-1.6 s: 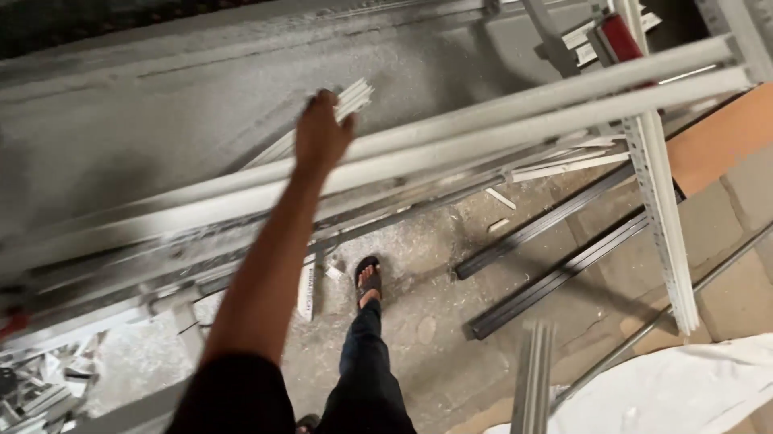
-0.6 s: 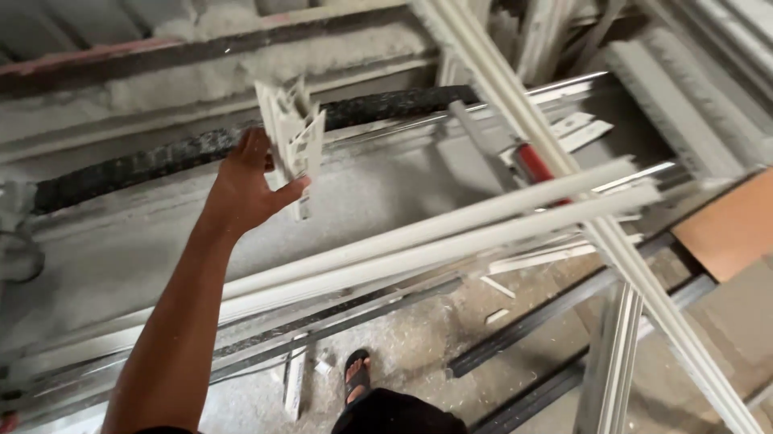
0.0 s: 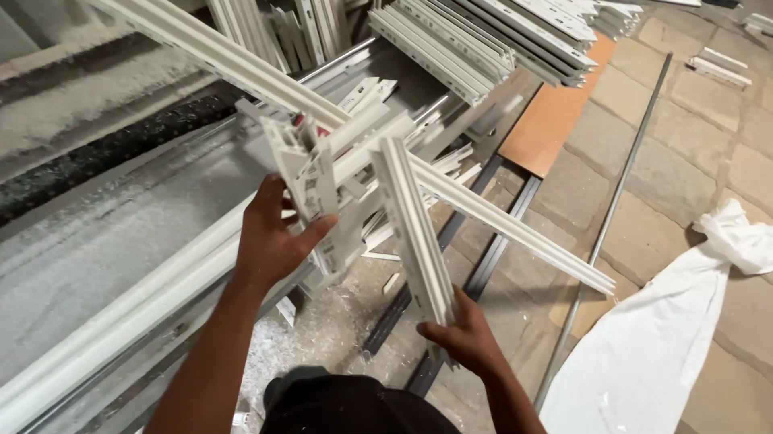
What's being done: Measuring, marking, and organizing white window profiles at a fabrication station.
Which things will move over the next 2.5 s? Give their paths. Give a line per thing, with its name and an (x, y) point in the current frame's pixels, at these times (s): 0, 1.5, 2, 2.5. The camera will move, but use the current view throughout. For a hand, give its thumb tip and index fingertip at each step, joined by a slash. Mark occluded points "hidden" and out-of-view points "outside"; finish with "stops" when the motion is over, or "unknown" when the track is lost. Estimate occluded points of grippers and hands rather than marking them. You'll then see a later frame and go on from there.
short white mitred window profile: (312, 195) hidden hidden (374, 149)
short white grooved window profile: (417, 241) (369, 97) (379, 65) (401, 45)
right hand: (422, 327)/(438, 287) (401, 140)/(403, 112) (398, 109)/(408, 89) (416, 115)/(415, 116)

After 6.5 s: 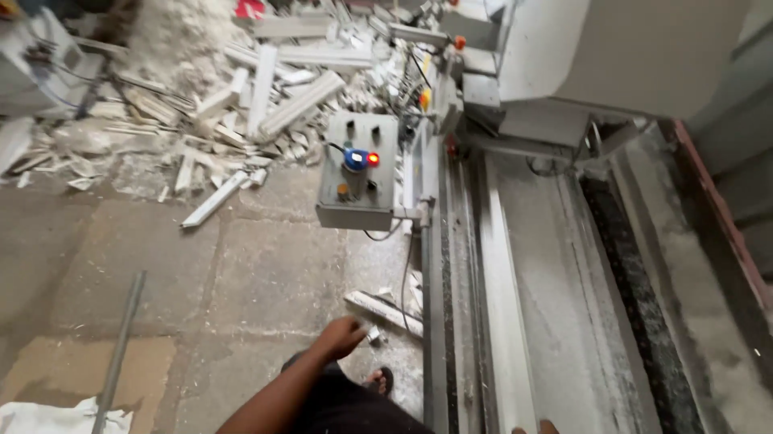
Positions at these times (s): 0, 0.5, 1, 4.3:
long white window profile: hidden (473, 332) (463, 311) (465, 226)
left hand: (365, 332)/(355, 334) (460, 365)/(448, 374) (487, 352)/(470, 361) (465, 263)/(466, 282)

